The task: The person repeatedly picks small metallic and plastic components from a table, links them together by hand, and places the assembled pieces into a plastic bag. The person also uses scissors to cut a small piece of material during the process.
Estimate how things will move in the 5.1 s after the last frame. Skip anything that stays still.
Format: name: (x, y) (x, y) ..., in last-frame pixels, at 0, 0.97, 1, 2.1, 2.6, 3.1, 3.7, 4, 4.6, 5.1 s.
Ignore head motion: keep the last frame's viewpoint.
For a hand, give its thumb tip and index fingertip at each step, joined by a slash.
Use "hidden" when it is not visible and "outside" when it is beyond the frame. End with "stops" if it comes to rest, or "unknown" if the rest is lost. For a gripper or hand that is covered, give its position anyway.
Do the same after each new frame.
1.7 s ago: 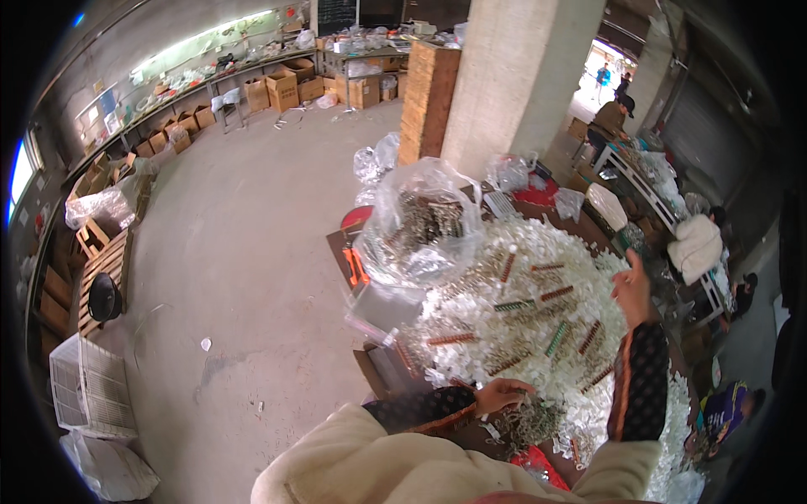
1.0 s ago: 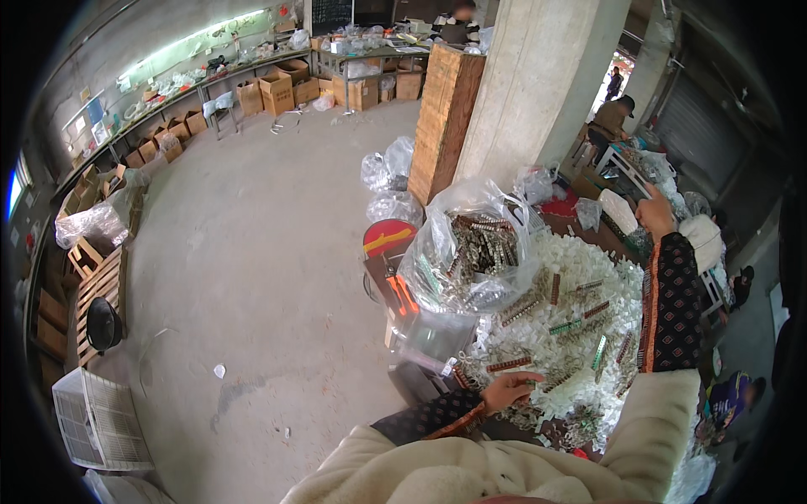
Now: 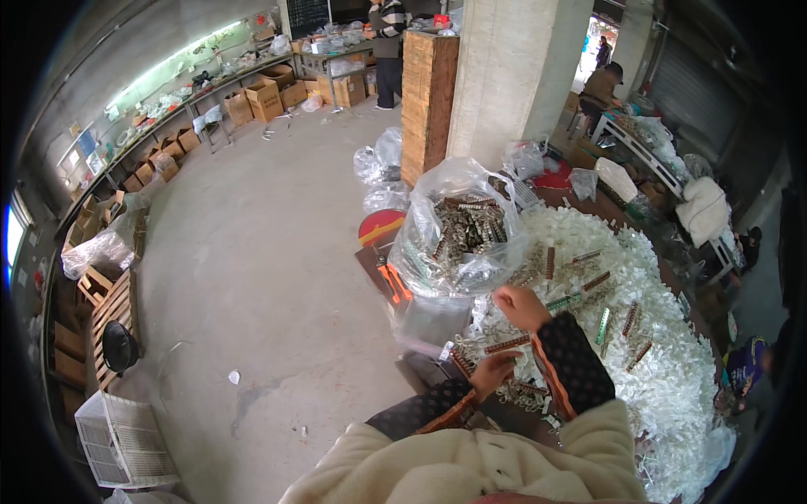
narrow circuit board strip: hidden (580, 417) (580, 417) (592, 399) (587, 405) (588, 405) (583, 403) (579, 402) (581, 404) hidden
left hand: (513, 365)/(522, 355) (577, 417)/(586, 408) (578, 417)/(587, 408) (585, 402)/(593, 393) (583, 406)/(577, 410) (584, 405)/(577, 409) (581, 404)/(576, 406) (577, 403)/(571, 403) (580, 403)/(575, 405) (477, 437)/(469, 429)
right hand: (498, 302)/(499, 299) (581, 421)/(581, 421) (580, 421)/(580, 422) (590, 407)/(591, 408) (592, 413)/(591, 414) (592, 412)/(592, 415) (587, 410)/(584, 414) (581, 411)/(578, 415) (584, 410)/(582, 416) (609, 415)/(615, 412)

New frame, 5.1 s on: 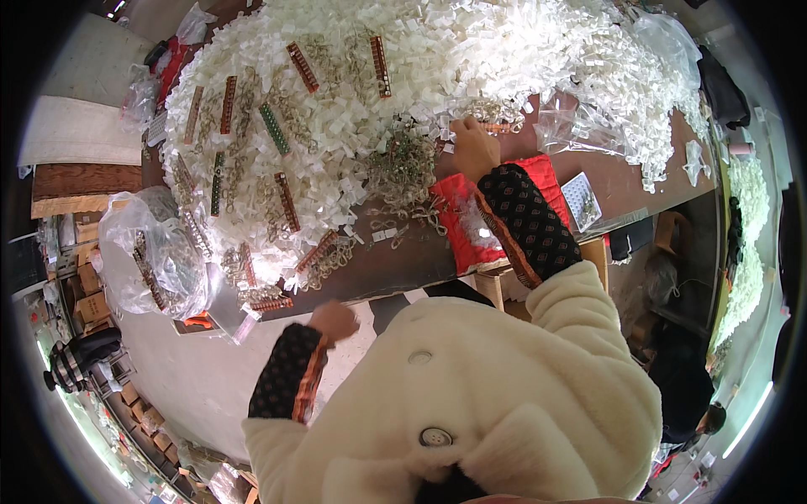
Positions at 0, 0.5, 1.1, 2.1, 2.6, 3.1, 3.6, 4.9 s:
green and copper circuit board strip: (489, 127) (503, 106) (398, 166) (369, 207) (381, 222) (391, 224) (401, 203) (383, 181)
left hand: (354, 322)/(343, 322) (373, 307)/(364, 313) (364, 170)/(379, 167) (375, 216)/(366, 192) (388, 228)/(386, 208) (397, 225)/(395, 209) (399, 207)/(398, 185) (387, 186)/(384, 173)
right hand: (449, 143)/(452, 132) (481, 122)/(483, 109) (431, 188)/(447, 164) (393, 198)/(385, 188) (402, 218)/(402, 212) (405, 220)/(408, 213) (424, 215)/(432, 207) (387, 183)/(401, 182)

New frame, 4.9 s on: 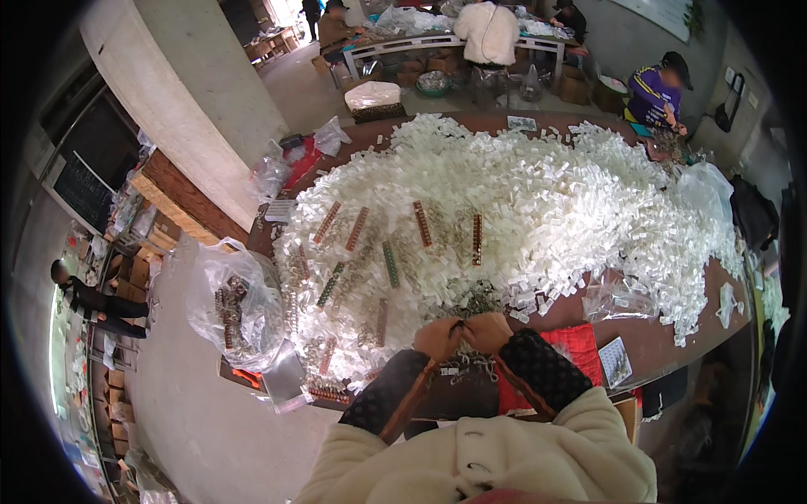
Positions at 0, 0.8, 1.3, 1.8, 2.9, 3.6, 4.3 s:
green and copper circuit board strip: (459, 328) (460, 324) (459, 321) (460, 326) (455, 320) (443, 329) (440, 323)
left hand: (461, 333)/(460, 323) (459, 331)/(463, 319) (457, 329)/(456, 315) (459, 331)/(462, 315) (447, 335)/(448, 306) (450, 332)/(448, 321) (445, 323)/(449, 312)
right hand: (462, 330)/(472, 332) (465, 328)/(470, 328) (463, 326)/(470, 326) (464, 331)/(471, 329) (462, 328)/(469, 328) (460, 336)/(465, 337) (451, 327)/(456, 327)

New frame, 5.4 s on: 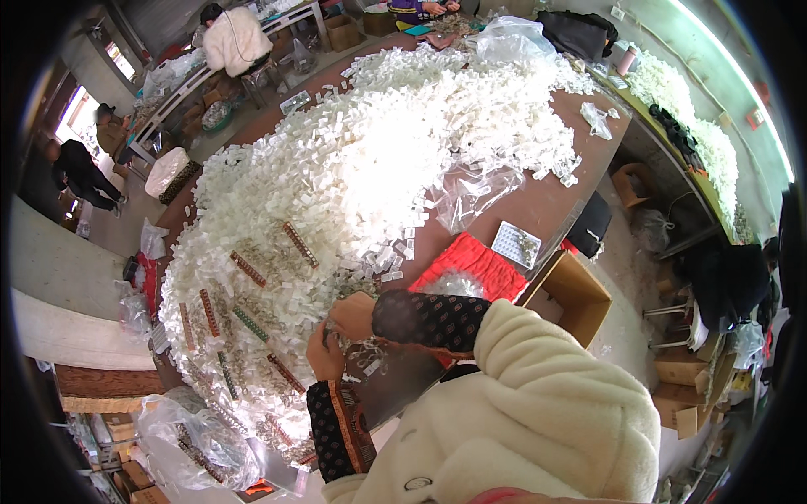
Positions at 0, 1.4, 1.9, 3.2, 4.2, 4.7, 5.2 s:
green and copper circuit board strip: (327, 334) (339, 335) (341, 336) (327, 336) (342, 321) (342, 315) (337, 326)
left hand: (330, 334)/(323, 320) (337, 335)/(331, 319) (338, 335)/(336, 320) (333, 332)/(327, 318) (348, 323)/(338, 311) (343, 323)/(333, 310) (337, 333)/(332, 317)

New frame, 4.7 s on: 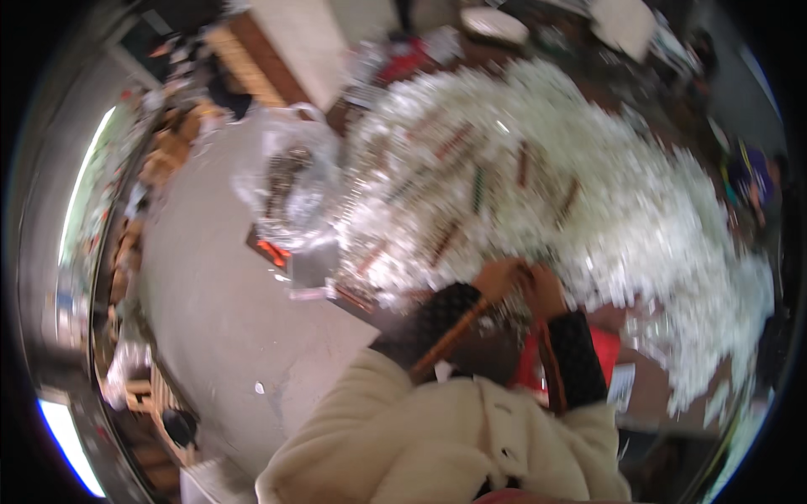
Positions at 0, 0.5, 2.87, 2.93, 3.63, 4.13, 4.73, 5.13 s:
green and copper circuit board strip: (428, 293) (428, 293) (428, 293) (428, 293) (428, 293) (428, 293) (428, 293) (444, 297)
left hand: (516, 276)/(523, 261) (510, 277)/(520, 265) (511, 282)/(506, 283) (512, 283)/(506, 284) (511, 284)/(505, 287) (511, 281)/(505, 284) (422, 314)/(425, 300) (428, 307)/(432, 293)
right hand: (522, 275)/(523, 271) (517, 281)/(522, 283) (521, 287)/(524, 288) (521, 288)/(523, 289) (519, 291)/(522, 291) (516, 288)/(521, 291) (471, 306)/(470, 296) (458, 307)/(459, 290)

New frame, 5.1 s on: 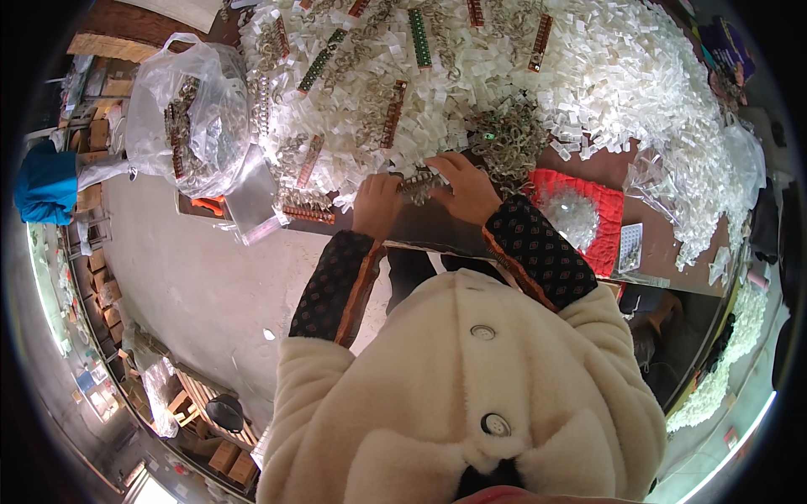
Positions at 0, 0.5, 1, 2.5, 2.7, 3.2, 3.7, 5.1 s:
green and copper circuit board strip: (414, 180) (425, 183) (482, 174) (497, 161) (503, 165) (506, 160) (501, 147) (489, 145)
left hand: (398, 194)/(397, 177) (406, 170)/(387, 152) (447, 181)/(452, 148) (480, 158)/(478, 138) (484, 165)/(487, 146) (487, 165)/(486, 148) (477, 144)/(477, 129) (474, 138)/(477, 127)
right hand: (434, 187)/(429, 167) (462, 206)/(452, 182) (484, 197)/(480, 182) (494, 162)/(497, 158) (496, 169)/(497, 166) (491, 168)/(494, 166) (488, 151)/(492, 155) (475, 145)/(479, 146)

